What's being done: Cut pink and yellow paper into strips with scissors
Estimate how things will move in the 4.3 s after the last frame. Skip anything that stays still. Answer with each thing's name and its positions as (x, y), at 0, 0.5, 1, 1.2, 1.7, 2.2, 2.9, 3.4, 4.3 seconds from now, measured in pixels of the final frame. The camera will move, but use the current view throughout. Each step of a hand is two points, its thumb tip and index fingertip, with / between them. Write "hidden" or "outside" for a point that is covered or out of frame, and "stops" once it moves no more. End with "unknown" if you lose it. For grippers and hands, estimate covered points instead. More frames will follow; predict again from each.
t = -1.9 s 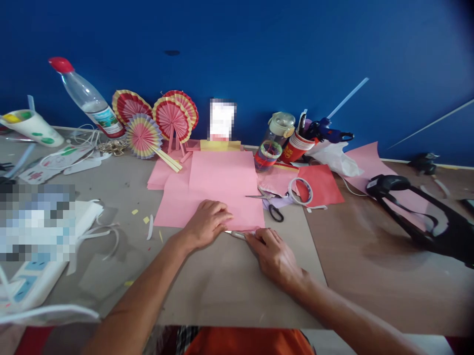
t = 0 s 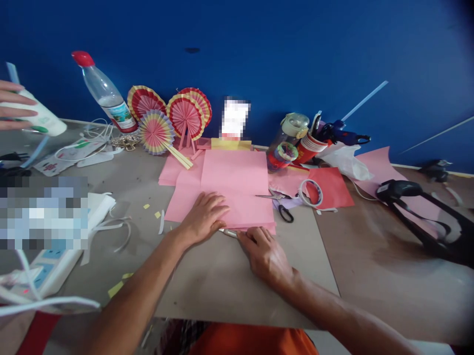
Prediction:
slim craft knife: (237, 236) (233, 237) (231, 237) (228, 238) (219, 242) (216, 243) (213, 243) (204, 245) (266, 245)
left hand: (226, 222)/(231, 209) (216, 215)/(225, 212) (215, 224)/(219, 212) (216, 226)/(219, 212) (217, 228)/(219, 213) (208, 222)/(215, 213) (206, 228)/(211, 215) (205, 228)/(212, 216) (197, 226)/(199, 223)
right hand: (247, 243)/(237, 235) (246, 244)/(233, 234) (246, 243)/(233, 235) (246, 244)/(232, 236) (237, 246)/(224, 238) (234, 247)/(222, 238) (234, 247)/(221, 242) (224, 248)/(213, 241) (278, 249)/(264, 237)

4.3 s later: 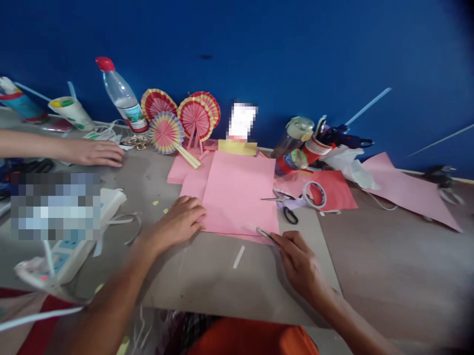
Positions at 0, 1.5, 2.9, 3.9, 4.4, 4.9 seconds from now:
pink paper sheet: (240, 193) (252, 187) stops
narrow pink paper strip: (238, 237) (276, 263) (273, 260) (263, 267) (252, 224) (249, 227)
slim craft knife: (273, 239) (310, 220) stops
left hand: (204, 223)/(205, 220) (259, 211)/(255, 213) (258, 209)/(254, 211) (270, 220)/(259, 227) (237, 188)/(234, 198) (232, 185)/(227, 191)
right hand: (283, 247)/(269, 235) (257, 215)/(257, 230) (264, 209)/(263, 215) (265, 205)/(269, 218) (254, 225)/(253, 229) (263, 235)/(247, 236)

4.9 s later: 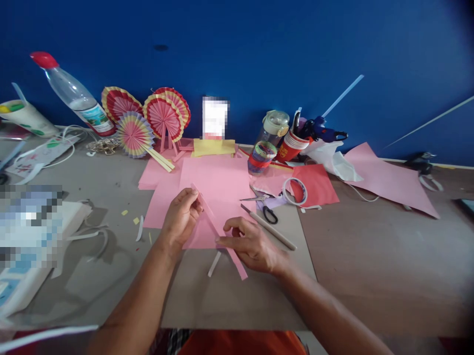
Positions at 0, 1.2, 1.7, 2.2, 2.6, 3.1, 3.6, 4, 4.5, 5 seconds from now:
narrow pink paper strip: (220, 235) (232, 220) (234, 221) (234, 225) (233, 226) (232, 228) (218, 216) (212, 217) (219, 215) (220, 215)
left hand: (201, 191)/(197, 198) (233, 212)/(234, 214) (233, 212)/(235, 211) (233, 213)/(234, 213) (233, 211)/(231, 213) (231, 211)/(229, 214) (210, 198)/(209, 201) (209, 195)/(206, 199) (213, 198)/(211, 201) (213, 200)/(212, 201)
right hand: (234, 243)/(216, 246) (234, 220)/(232, 223) (235, 216)/(236, 224) (234, 217)/(235, 225) (232, 217)/(232, 224) (231, 217)/(231, 224) (233, 225)/(232, 218) (237, 220)/(233, 210) (222, 231)/(223, 238) (227, 227)/(229, 235)

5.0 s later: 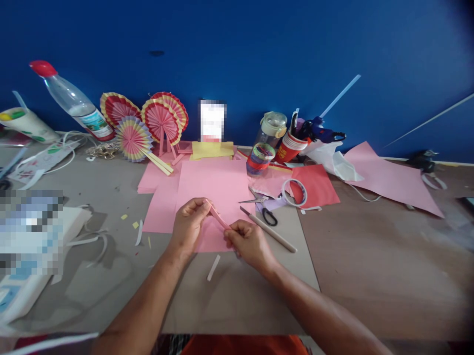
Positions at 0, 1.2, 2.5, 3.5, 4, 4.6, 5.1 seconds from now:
left hand: (211, 203)/(209, 204) (210, 201)/(207, 203) (207, 200)/(201, 201) (212, 200)/(210, 201) (214, 203)/(209, 206) (203, 200)/(200, 204) (204, 201)/(200, 203)
right hand: (226, 231)/(227, 238) (224, 228)/(228, 237) (232, 229)/(233, 238) (231, 224)/(234, 235) (232, 225)/(233, 236) (235, 223)/(237, 233) (244, 218)/(243, 227)

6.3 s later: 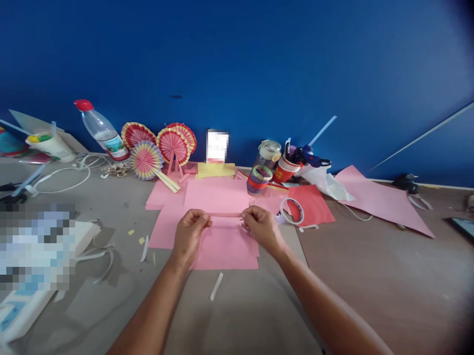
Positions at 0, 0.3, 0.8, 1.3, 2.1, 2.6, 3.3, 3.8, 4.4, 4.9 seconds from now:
narrow pink paper strip: (225, 215) (226, 216) (226, 217) (227, 219) (224, 221) (211, 175) (208, 175) (215, 175) stops
slim craft knife: (273, 247) (273, 247) (273, 247) (273, 247) (273, 247) (273, 247) (273, 247) (273, 247) (267, 241) (272, 233)
left hand: (210, 214)/(205, 216) (211, 215)/(206, 217) (211, 216)/(206, 219) (212, 217)/(206, 219) (215, 218)/(211, 219) (212, 217)/(211, 218) (208, 216)/(208, 217) (187, 208)/(187, 209) (189, 219)/(188, 211) (185, 217)/(184, 208)
right hand: (245, 216)/(243, 221) (245, 216)/(243, 222) (242, 216)/(243, 221) (244, 214)/(242, 207) (241, 222)/(235, 225) (226, 175)/(221, 175) (222, 181)/(216, 178) (275, 251)/(266, 244) (281, 247)/(272, 239) (285, 238)/(279, 232)

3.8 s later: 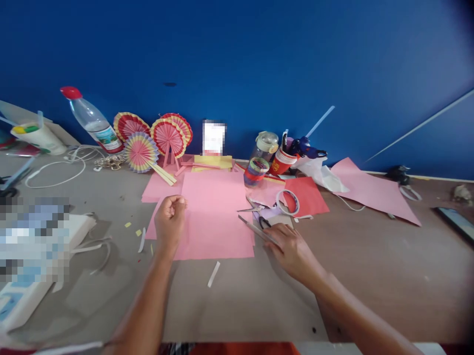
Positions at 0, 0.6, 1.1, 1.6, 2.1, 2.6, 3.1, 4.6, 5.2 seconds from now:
pink paper sheet: (213, 211) (213, 212) (213, 213) (183, 213) (186, 219) (176, 233) (190, 235) (225, 217) (225, 217)
slim craft knife: (261, 233) (263, 231) (268, 223) (270, 228) (279, 232) stops
small white paper scrap: (214, 274) (214, 274) (214, 274) (214, 274) (209, 269) (204, 264) hidden (192, 276) hidden
left hand: (184, 200)/(184, 200) (186, 211)/(185, 203) (182, 209)/(181, 200) (158, 200)/(154, 192) (168, 201)/(165, 191) (163, 201)/(163, 191) unknown
right hand: (271, 241)/(263, 234) (276, 237)/(269, 229) (281, 228)/(275, 222) (286, 234)/(278, 229) (234, 248)/(232, 230) (205, 253)/(206, 238) (221, 250)/(220, 239) (261, 233)/(251, 230) (260, 233)/(251, 230)

